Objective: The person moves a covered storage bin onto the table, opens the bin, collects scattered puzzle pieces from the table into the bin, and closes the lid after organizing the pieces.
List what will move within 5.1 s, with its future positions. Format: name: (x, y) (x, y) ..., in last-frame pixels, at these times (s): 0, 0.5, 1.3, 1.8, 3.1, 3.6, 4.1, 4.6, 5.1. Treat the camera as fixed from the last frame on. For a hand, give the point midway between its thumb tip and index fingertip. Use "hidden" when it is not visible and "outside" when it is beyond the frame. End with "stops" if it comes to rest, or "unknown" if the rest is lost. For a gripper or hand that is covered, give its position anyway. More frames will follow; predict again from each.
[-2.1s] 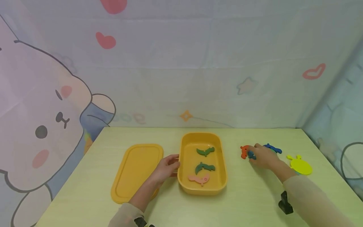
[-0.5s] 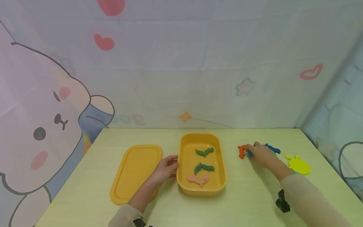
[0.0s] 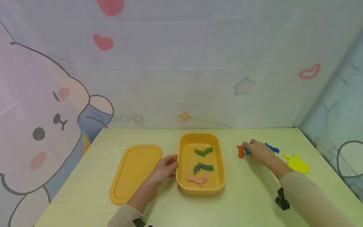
light blue puzzle piece: (248, 151) (246, 149) (237, 145) (228, 145) (208, 148) (202, 150) (198, 151) (196, 154) (201, 159)
right hand: (241, 149) (239, 147) (230, 144) (222, 144) (204, 147) (197, 149) (193, 150) (192, 151) (199, 147)

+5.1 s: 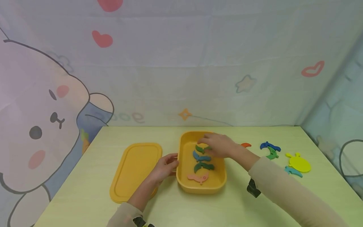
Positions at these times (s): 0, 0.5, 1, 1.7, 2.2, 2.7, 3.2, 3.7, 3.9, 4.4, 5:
orange-red puzzle piece: (246, 145) (246, 145) (246, 145) (246, 145) (246, 145) (246, 145) (239, 152) (237, 152) stops
right hand: (199, 146) (210, 139) (220, 136) (228, 140) (232, 144) (236, 149) stops

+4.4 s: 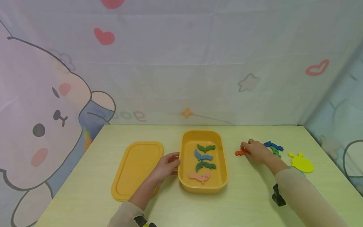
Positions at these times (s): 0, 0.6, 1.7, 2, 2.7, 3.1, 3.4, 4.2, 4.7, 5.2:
orange-red puzzle piece: (242, 152) (242, 152) (239, 144) (237, 142) (228, 140) (222, 140) (216, 141) (202, 149) (197, 154) (195, 158)
right hand: (238, 150) (238, 150) (236, 143) (233, 141) (225, 139) (219, 140) (214, 140) (201, 146) (196, 151) (195, 154)

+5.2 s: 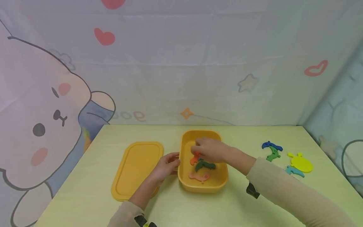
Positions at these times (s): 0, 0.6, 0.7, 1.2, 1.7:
orange-red puzzle piece: (195, 158) (197, 166) stops
right hand: (195, 154) (193, 154) (193, 154) (199, 154) (210, 157)

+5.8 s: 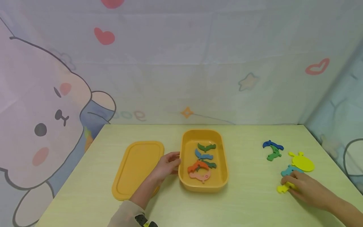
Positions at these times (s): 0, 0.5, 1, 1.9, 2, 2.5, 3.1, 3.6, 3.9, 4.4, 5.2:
curved yellow puzzle piece: (286, 187) (285, 185) (281, 178) (272, 161) (270, 159) (259, 148) (243, 142) (230, 142) (222, 146) (214, 152) (207, 163)
right hand: (278, 184) (278, 182) (275, 175) (262, 159) (262, 157) (253, 147) (238, 141) (227, 141) (220, 144) (213, 149) (205, 160)

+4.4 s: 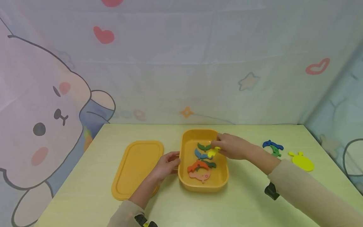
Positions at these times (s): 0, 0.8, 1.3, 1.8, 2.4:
curved yellow puzzle piece: (214, 151) (207, 163) (203, 168) (212, 175) (212, 175)
right hand: (213, 149) (205, 160) (202, 164) (202, 162) (213, 152)

